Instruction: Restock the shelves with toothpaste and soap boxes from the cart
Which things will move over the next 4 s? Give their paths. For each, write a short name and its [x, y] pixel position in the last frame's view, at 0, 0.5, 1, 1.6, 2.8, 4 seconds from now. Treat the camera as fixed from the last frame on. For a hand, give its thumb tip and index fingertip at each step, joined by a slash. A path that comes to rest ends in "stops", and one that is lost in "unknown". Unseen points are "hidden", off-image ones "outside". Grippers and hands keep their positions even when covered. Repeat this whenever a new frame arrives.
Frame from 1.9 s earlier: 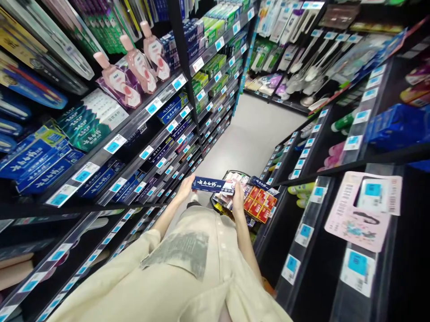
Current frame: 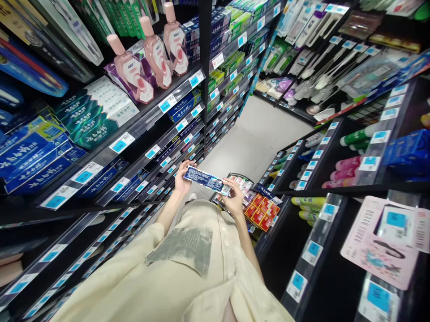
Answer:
dark blue toothpaste box: [208, 181] [216, 180] [222, 182] [211, 191] hidden [156, 131]
left hand: [188, 168]/[189, 161] [198, 169]/[198, 166] [207, 168]/[206, 168] [201, 195]/[204, 187] unknown
right hand: [219, 191]/[222, 183] [239, 181]/[232, 180] [248, 182]/[238, 185] [229, 186]/[225, 185] [222, 197]/[221, 195] [225, 201]/[225, 200]

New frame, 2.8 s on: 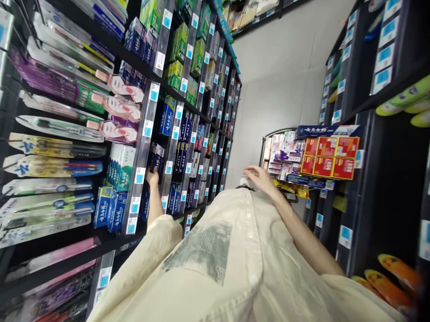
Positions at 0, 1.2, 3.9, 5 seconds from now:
white and purple LUX soap box: hidden hidden [253, 194] [238, 193]
right hand: [245, 172]/[244, 171] [254, 174]/[253, 173] [247, 187]/[250, 189] [241, 176]/[237, 184]

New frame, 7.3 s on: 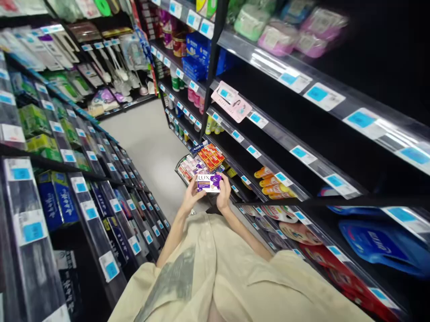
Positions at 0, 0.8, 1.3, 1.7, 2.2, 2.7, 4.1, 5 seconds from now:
white and purple LUX soap box: [208, 183] [207, 183] [221, 190] [222, 190] [206, 186] [224, 196] hidden outside
left hand: [206, 190]/[198, 173] [203, 191]/[199, 177] [210, 202]/[222, 202] [211, 201]/[225, 202] [202, 192]/[196, 182] [219, 200]/[215, 190] [225, 190]/[227, 190] [221, 188]/[224, 188]
right hand: [221, 180]/[216, 174] [214, 174]/[204, 176] [220, 175]/[206, 180] unknown

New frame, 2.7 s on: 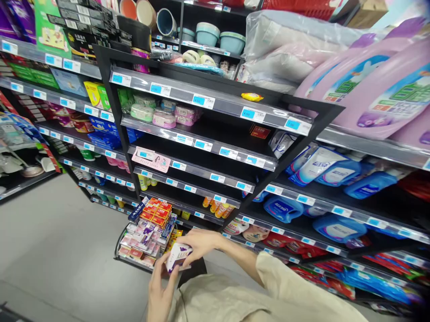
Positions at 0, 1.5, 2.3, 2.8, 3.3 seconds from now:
white and purple LUX soap box: [178, 257] hidden [242, 124] stops
left hand: [176, 266]/[170, 255] [184, 243]/[187, 242] [180, 243]/[183, 241] [164, 271]/[169, 266] [156, 287]/[161, 285]

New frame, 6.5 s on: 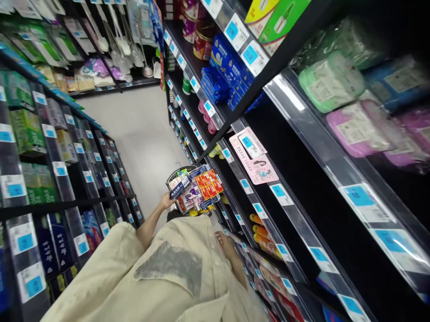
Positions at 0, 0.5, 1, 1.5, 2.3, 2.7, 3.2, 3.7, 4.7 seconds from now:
dark blue toothpaste box: [179, 187] [179, 211] [193, 217] [208, 234] [217, 268] [228, 279] [230, 276] [226, 280] [239, 268]
left hand: [176, 199]/[174, 192] [173, 222]/[175, 208] [185, 223]/[184, 198] [201, 242]/[187, 215] [201, 283]/[188, 259] [201, 288]/[197, 269] [203, 283]/[199, 266] [200, 290]/[197, 277] [210, 266]/[209, 261]
right hand: [216, 239]/[213, 236] [188, 201]/[191, 193] [206, 215]/[206, 213] [219, 227]/[217, 218] [227, 252]/[219, 234] [244, 251]/[234, 247] [245, 247]/[234, 244] [237, 249]/[226, 243] [251, 266]/[244, 239]

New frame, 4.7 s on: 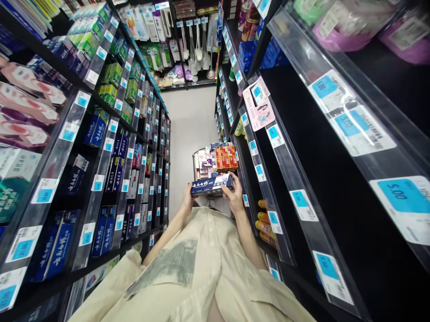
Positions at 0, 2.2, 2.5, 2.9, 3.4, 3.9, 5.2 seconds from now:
dark blue toothpaste box: [212, 184] [224, 192] [222, 187] [220, 187] [220, 185] [213, 190] [214, 191]
left hand: [192, 182]/[194, 185] [213, 206]/[220, 193] [209, 201]/[215, 188] [206, 199]/[212, 188] [201, 187]/[203, 178] [193, 181]/[196, 183] [194, 181]/[202, 185]
right hand: [222, 185]/[227, 172] [238, 180]/[234, 180] [241, 181]/[235, 178] [242, 181]/[234, 179] [244, 180]/[236, 181] [234, 179]/[230, 183] [233, 183]/[233, 191]

